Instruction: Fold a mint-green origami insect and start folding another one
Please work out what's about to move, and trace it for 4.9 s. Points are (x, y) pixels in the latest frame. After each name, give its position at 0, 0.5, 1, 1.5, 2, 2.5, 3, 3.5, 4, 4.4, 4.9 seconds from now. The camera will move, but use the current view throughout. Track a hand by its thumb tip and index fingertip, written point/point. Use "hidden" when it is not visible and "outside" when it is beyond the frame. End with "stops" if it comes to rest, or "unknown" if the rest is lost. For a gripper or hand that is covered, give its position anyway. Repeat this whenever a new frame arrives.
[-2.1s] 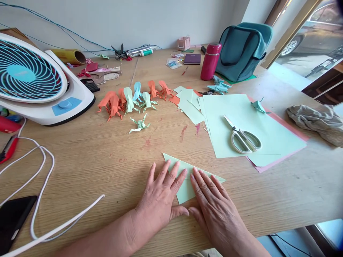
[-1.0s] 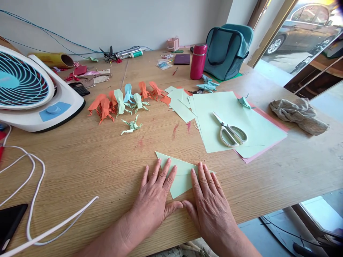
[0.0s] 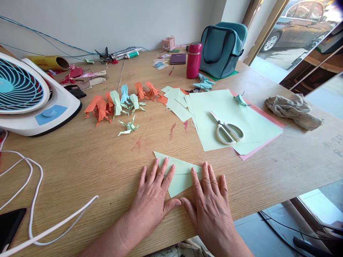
left hand: (182, 199)/(175, 167) (179, 199)/(175, 167) (179, 200)/(175, 167) (179, 199)/(175, 167) (183, 203)/(177, 168) (203, 225)/(193, 174) (204, 225)/(194, 175) (201, 218)/(193, 174) (197, 212)/(190, 172) stops
right hand: (183, 194)/(192, 170) (225, 189)/(214, 173) (225, 188)/(213, 176) (225, 188)/(214, 172) (197, 200)/(191, 170) (197, 199)/(191, 171) (197, 198)/(192, 172) stops

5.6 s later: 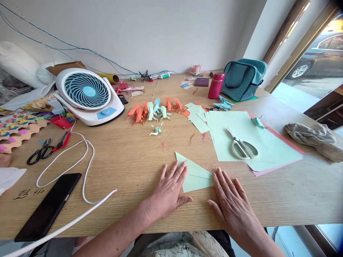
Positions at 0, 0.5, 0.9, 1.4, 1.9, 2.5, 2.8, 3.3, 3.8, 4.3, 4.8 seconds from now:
mint-green folded paper triangle: (193, 175) (193, 175) (193, 175) (194, 181) (190, 169) (184, 156) (185, 156) (187, 158) (187, 154) (193, 166) (205, 168)
left hand: (194, 197)/(189, 169) (202, 196)/(200, 169) (206, 189)/(206, 165) (200, 185)/(198, 172) (192, 165)/(187, 165) (180, 148)/(184, 145) (180, 151)/(182, 149) (180, 153)/(184, 151) (179, 149)/(178, 149) (181, 150)/(179, 143) (174, 145)/(178, 157)
right hand: (210, 199)/(214, 175) (214, 198)/(218, 176) (214, 199)/(217, 178) (219, 198)/(221, 179) (220, 194)/(219, 178) (188, 173)/(187, 166) (194, 171)/(193, 171) (203, 166)/(189, 168) (204, 166)/(199, 157) (203, 172)/(198, 170) (220, 160)/(219, 161)

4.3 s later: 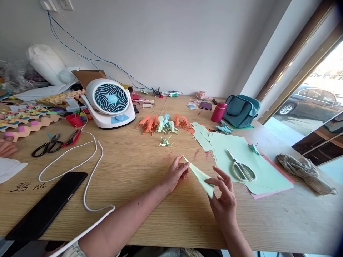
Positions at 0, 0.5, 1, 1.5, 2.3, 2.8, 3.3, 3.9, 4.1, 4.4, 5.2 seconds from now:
mint-green folded paper triangle: (202, 178) (214, 182) (201, 189) (200, 183) (211, 194) (215, 196) (214, 201) (212, 200) (211, 199) (211, 197) (215, 197)
left hand: (191, 162)/(186, 157) (184, 158)/(186, 170) (198, 188)/(201, 186) (200, 182)/(200, 178) (199, 195)/(205, 179) (198, 197)/(206, 182) (199, 186)/(202, 183) (198, 181)/(198, 178) (198, 181)/(197, 178) (197, 181)/(196, 177) (201, 192)/(199, 181)
right hand: (210, 186)/(206, 183) (226, 176)/(225, 178) (210, 179)/(207, 173) (208, 180)/(206, 172) (212, 188)/(211, 187) (218, 187)/(214, 187) (224, 193)/(216, 192) (218, 197)/(214, 194) (217, 196)/(214, 194) (215, 193)/(213, 193) (222, 190)/(216, 189)

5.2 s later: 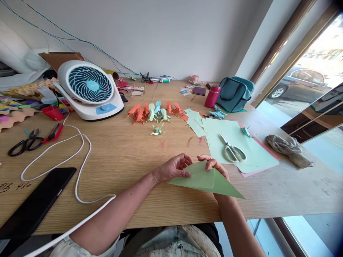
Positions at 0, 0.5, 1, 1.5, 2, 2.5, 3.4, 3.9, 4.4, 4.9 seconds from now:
mint-green folded paper triangle: (205, 180) (202, 178) (202, 176) (198, 170) (192, 168) (193, 167) (192, 168) (193, 164) (189, 171) (189, 173)
left hand: (193, 176)/(191, 165) (190, 172)/(191, 163) (190, 172)/(192, 165) (190, 166)/(192, 165) (193, 167)/(188, 159) (192, 164)/(186, 161) (185, 165)/(189, 160) (187, 161)/(188, 158) (188, 159)/(186, 158) (190, 161)/(191, 162)
right hand: (213, 172)/(207, 172) (211, 171)/(206, 170) (208, 170)/(204, 170) (206, 165)/(205, 166) (201, 164)/(199, 162) (198, 166)/(196, 162) (197, 164)/(196, 163) (199, 163)/(198, 163) (200, 167)/(195, 166) (202, 170)/(195, 166)

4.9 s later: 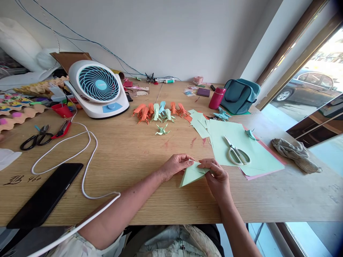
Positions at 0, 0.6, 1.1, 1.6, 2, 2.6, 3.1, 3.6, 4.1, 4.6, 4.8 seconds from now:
mint-green folded paper triangle: (193, 173) (192, 161) (195, 167) (196, 173) (193, 176) (192, 177) (193, 176) (192, 176) (191, 153) (194, 151) (201, 151)
left hand: (195, 161)/(195, 163) (191, 155)/(189, 154) (194, 158)/(192, 158) (199, 158)/(198, 158) (195, 159)/(194, 161) (195, 159)/(192, 162) (195, 159)/(192, 161) (194, 159)/(191, 161) (183, 146)/(181, 149) (191, 170)/(194, 175) (190, 169)/(196, 173)
right hand: (206, 171)/(199, 167) (201, 169)/(200, 160) (193, 175)/(188, 176) (197, 161)/(197, 163) (192, 163)/(192, 166) (192, 163)/(192, 168) (192, 163)/(192, 168) (192, 163)/(193, 169) (207, 158)/(203, 156) (197, 163)/(196, 172) (197, 162)/(194, 169)

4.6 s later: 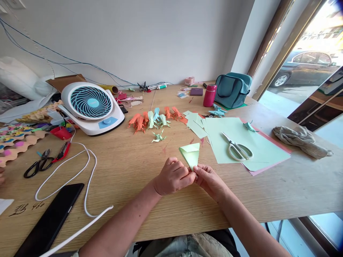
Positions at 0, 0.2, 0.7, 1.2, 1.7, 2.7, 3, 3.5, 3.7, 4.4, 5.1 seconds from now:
mint-green folded paper triangle: (190, 155) (197, 153) (194, 154) (191, 154) (189, 156) (189, 156) (190, 156) (191, 156) (193, 157) (191, 158) (189, 159)
left hand: (190, 175)/(195, 179) (189, 174)/(195, 178) (192, 164)/(188, 167) (189, 159)/(183, 166) (185, 158)/(181, 161) (181, 154)/(180, 159) (179, 153)/(179, 159) (179, 153)/(179, 157) (181, 154)/(182, 155) (183, 154)/(185, 150) (178, 155)/(182, 153)
right hand: (194, 167)/(195, 177) (194, 167)/(193, 174) (188, 168)/(199, 177) (186, 169)/(198, 177) (185, 170)/(197, 177) (186, 169)/(197, 177) (186, 170)/(198, 177) (185, 172)/(198, 177) (187, 170)/(197, 178) (191, 172)/(200, 182) (188, 174)/(197, 184)

